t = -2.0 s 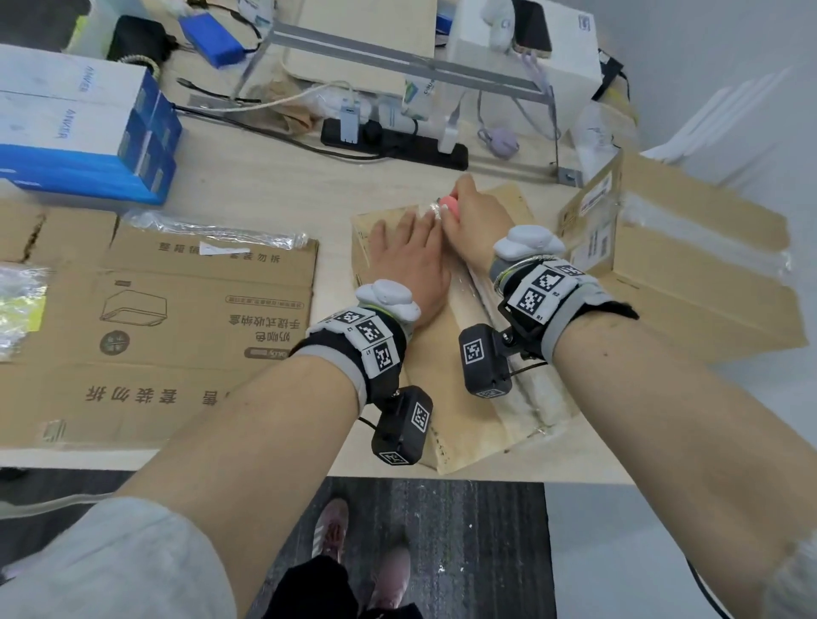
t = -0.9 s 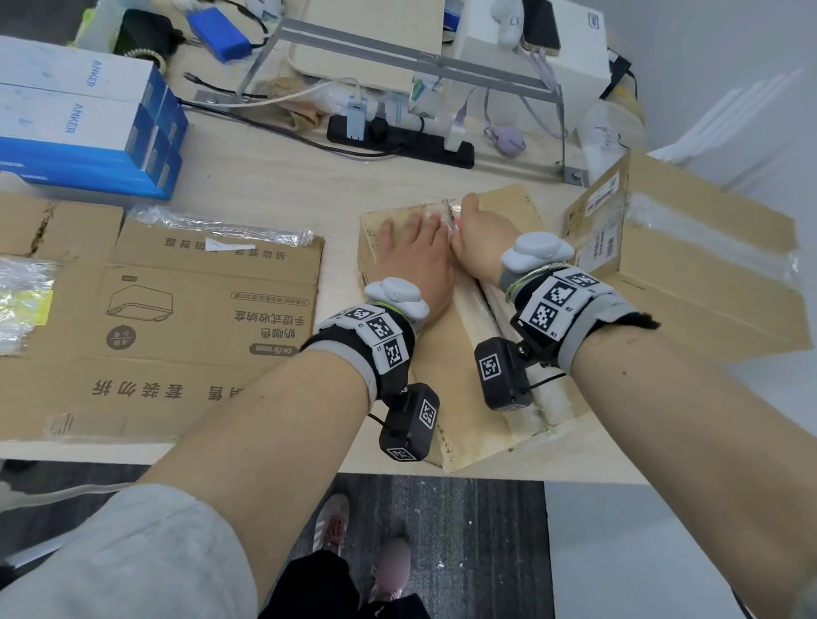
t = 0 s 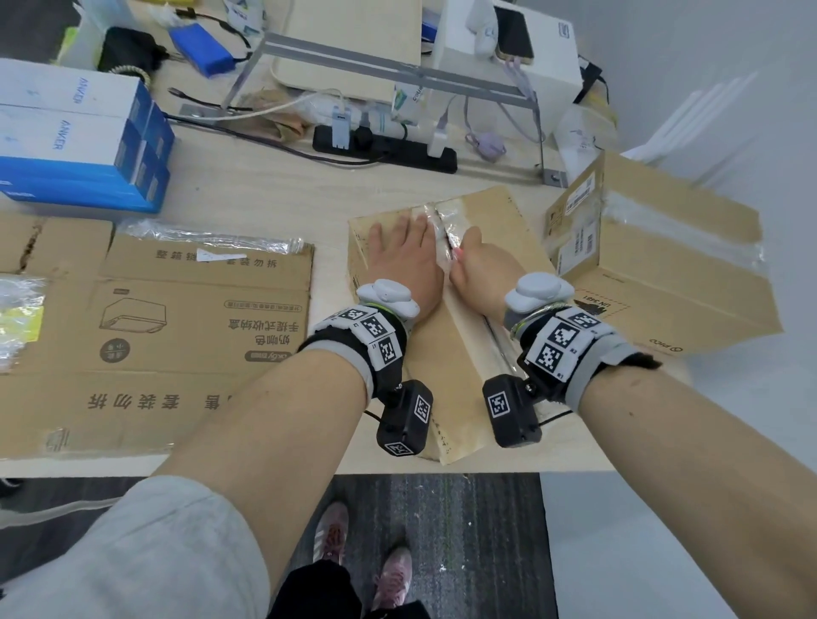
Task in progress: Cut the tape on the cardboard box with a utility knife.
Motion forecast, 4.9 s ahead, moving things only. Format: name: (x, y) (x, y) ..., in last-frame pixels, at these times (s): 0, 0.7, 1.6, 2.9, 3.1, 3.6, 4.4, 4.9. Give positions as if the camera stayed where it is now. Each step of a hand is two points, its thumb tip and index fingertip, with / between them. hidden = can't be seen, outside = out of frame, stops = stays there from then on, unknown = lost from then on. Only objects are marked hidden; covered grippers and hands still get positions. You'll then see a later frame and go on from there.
small pink-red utility knife: (456, 254) (453, 245) (452, 257) (460, 287) (462, 287) (471, 293) (481, 301) (481, 313)
left hand: (428, 256)/(426, 217) (440, 281)/(437, 247) (444, 292)/(445, 258) (454, 308)/(448, 275) (456, 308)/(448, 276) (457, 310)/(447, 276) (466, 334)/(459, 296) (468, 333)/(457, 296)
right hand: (460, 258)/(468, 247) (453, 250)/(465, 236) (456, 262)/(461, 252) (469, 279)/(476, 269) (469, 283)/(477, 270) (482, 296)/(485, 289) (479, 302)/(491, 298) (489, 322)/(496, 302)

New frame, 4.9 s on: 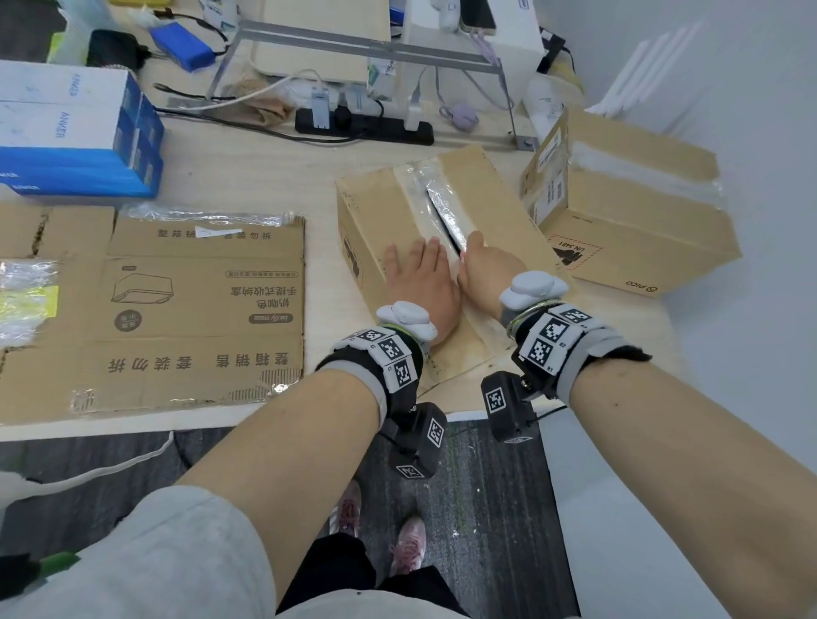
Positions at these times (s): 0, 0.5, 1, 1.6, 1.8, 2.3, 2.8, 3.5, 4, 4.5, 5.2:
small pink-red utility knife: (462, 257) (467, 266) (480, 270) (480, 283) (480, 285) (484, 291) (492, 302) (497, 313) (512, 329) (521, 336) (534, 328)
left hand: (450, 272)/(439, 242) (447, 277)/(438, 242) (460, 290)/(455, 255) (464, 297)/(454, 261) (469, 295)/(466, 259) (472, 299)/(473, 267) (471, 301)/(472, 266) (489, 324)/(470, 283) (489, 322)/(469, 281) (496, 328)/(499, 297) (497, 327)/(499, 295)
right hand: (469, 262)/(475, 246) (476, 268)/(481, 262) (477, 272)/(489, 268) (487, 286)/(491, 275) (487, 286)/(492, 280) (489, 295)/(496, 286) (497, 306)/(506, 296) (505, 319)/(509, 304) (521, 336)/(523, 324) (525, 342)/(532, 334) (528, 328)/(539, 327)

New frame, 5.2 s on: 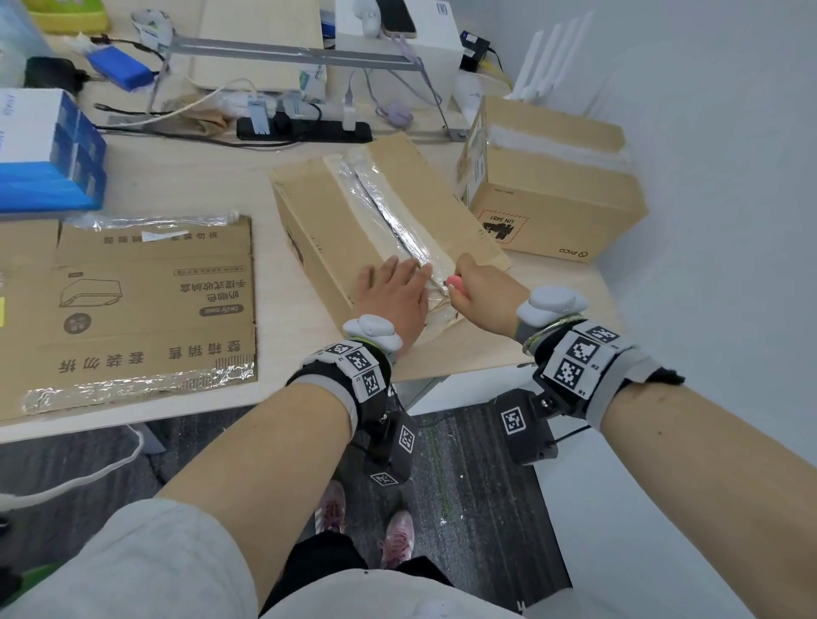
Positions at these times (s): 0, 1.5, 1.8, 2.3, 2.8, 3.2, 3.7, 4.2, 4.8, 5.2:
taped brown cardboard box: (388, 230) (401, 239) (394, 261) (390, 265) (401, 262) stops
small pink-red utility knife: (456, 283) (476, 285) (507, 286) (494, 290) (498, 284) (508, 296) (506, 302) (505, 316) (521, 295) (518, 289)
left hand: (425, 288)/(427, 261) (433, 305)/(424, 265) (482, 310)/(445, 280) (477, 311)/(447, 276) (485, 285)/(453, 281) (484, 283)/(471, 285) (480, 280)/(479, 282) (480, 284)/(477, 285) (477, 285)/(504, 253) (469, 288)/(499, 250)
right hand: (449, 283)/(461, 282) (478, 287)/(480, 270) (507, 286)/(505, 273) (490, 286)/(487, 271) (493, 282)/(491, 264) (508, 295)/(504, 290) (511, 296)/(502, 298) (509, 308)/(505, 311) (524, 287)/(525, 291) (521, 284)/(520, 285)

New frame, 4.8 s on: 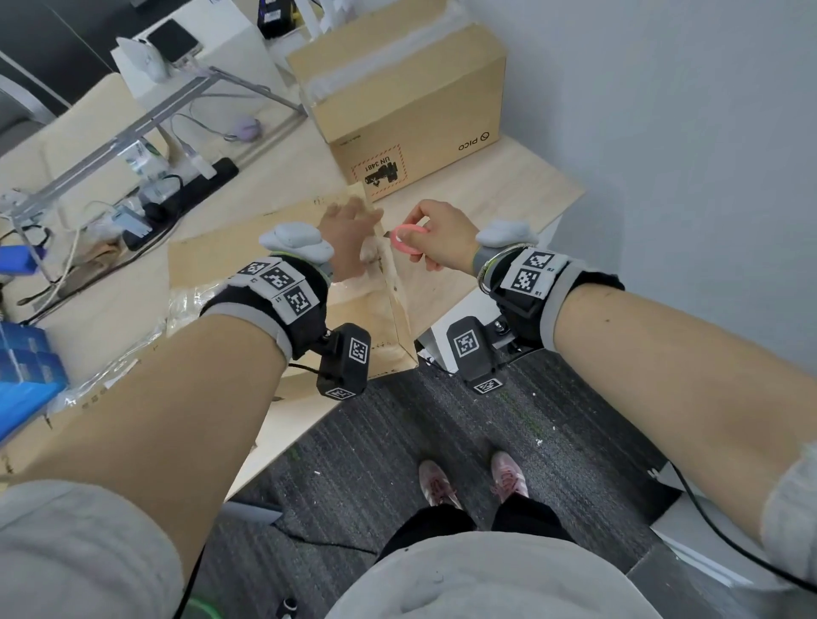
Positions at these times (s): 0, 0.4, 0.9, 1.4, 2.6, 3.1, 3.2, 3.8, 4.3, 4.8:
taped brown cardboard box: (291, 283) (291, 279) (290, 279) (290, 280) (289, 287) (278, 307) (285, 309) (294, 316) (279, 304) (290, 277)
small pink-red utility knife: (405, 237) (401, 233) (396, 228) (392, 233) (327, 244) (293, 320) (312, 300) (330, 275) (292, 315) (361, 243)
left hand: (365, 254)/(374, 205) (363, 260)/(371, 205) (359, 257)/(371, 209) (361, 257)/(372, 212) (283, 258)/(272, 221) (217, 323)/(179, 303) (227, 333)/(188, 318) (267, 366)/(238, 386) (248, 364)/(240, 337) (355, 328)/(293, 322)
right hand: (400, 230)/(407, 231) (400, 227)/(400, 229) (401, 218)/(399, 223) (387, 225)/(391, 237) (332, 230)/(316, 234) (301, 331)/(288, 318) (330, 323)/(302, 314) (333, 330)/(319, 284) (317, 399)/(287, 321) (390, 282)/(360, 249)

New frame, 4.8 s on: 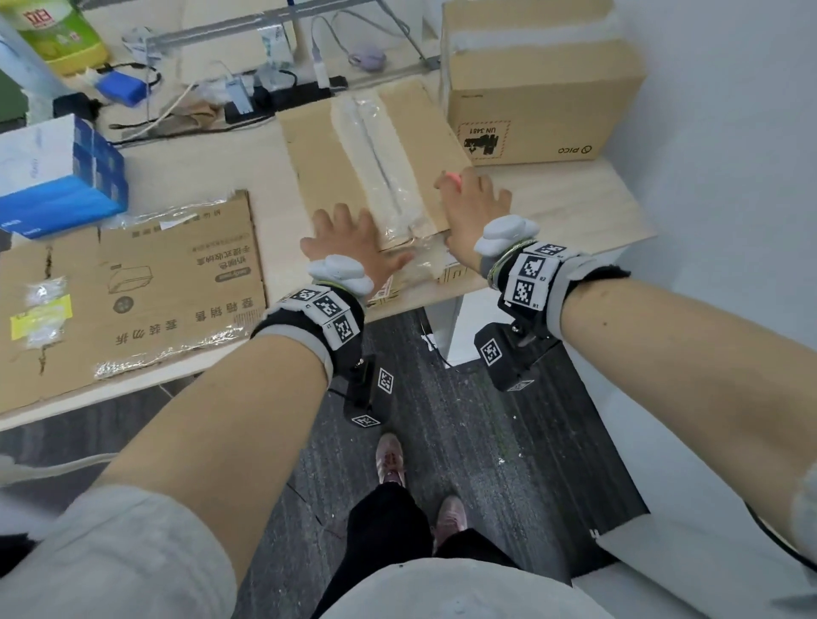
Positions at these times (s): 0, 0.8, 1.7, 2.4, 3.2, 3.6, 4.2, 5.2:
taped brown cardboard box: (379, 181) (393, 163) (395, 162) (394, 159) (391, 159) (392, 159) (393, 155) (402, 160)
small pink-red utility knife: (451, 180) (488, 184) (477, 202) (463, 207) (471, 221) (470, 224) (462, 221) (495, 221)
left hand: (415, 249)/(361, 225) (440, 204)/(427, 185) (434, 201)/(436, 201) (431, 198)/(433, 190) (440, 206)/(443, 206) (441, 203)/(445, 206) (442, 202)/(444, 204) (445, 220)/(485, 194)
right hand: (460, 225)/(447, 186) (443, 245)/(475, 184) (476, 206)/(472, 193) (464, 202)/(458, 205) (477, 216)/(474, 217) (476, 221)/(468, 224) (460, 223)/(457, 229) (500, 218)/(501, 218)

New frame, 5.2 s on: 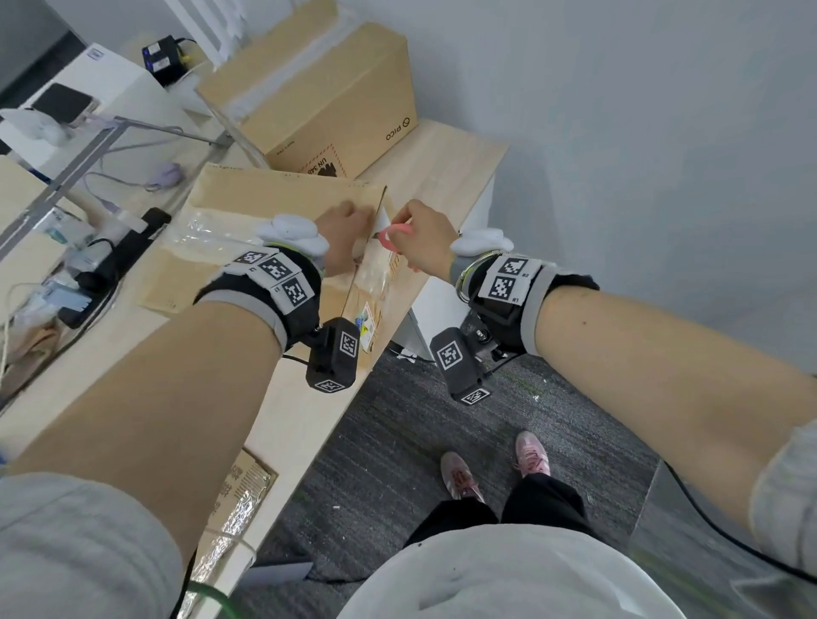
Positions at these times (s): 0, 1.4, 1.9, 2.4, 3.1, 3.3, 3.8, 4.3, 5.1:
taped brown cardboard box: (274, 245) (272, 248) (271, 248) (272, 247) (272, 245) (270, 245) (266, 251) (265, 260) (273, 265)
small pink-red utility knife: (393, 235) (388, 230) (384, 237) (380, 240) (374, 256) (372, 255) (372, 209) (310, 220) (313, 236)
left hand: (352, 265)/(366, 219) (351, 257)/(360, 233) (350, 256)/(361, 220) (352, 250)/(361, 222) (354, 245)/(362, 228) (351, 244)/(361, 228) (342, 244)/(328, 225) (291, 270)/(258, 240) (310, 285)/(251, 280)
right hand: (396, 230)/(395, 228) (394, 223)/(389, 226) (384, 231)/(382, 236) (378, 238)/(383, 255) (370, 249)/(375, 258) (367, 252)/(372, 258) (367, 203)/(366, 197) (302, 213)/(313, 213) (309, 238)/(295, 210)

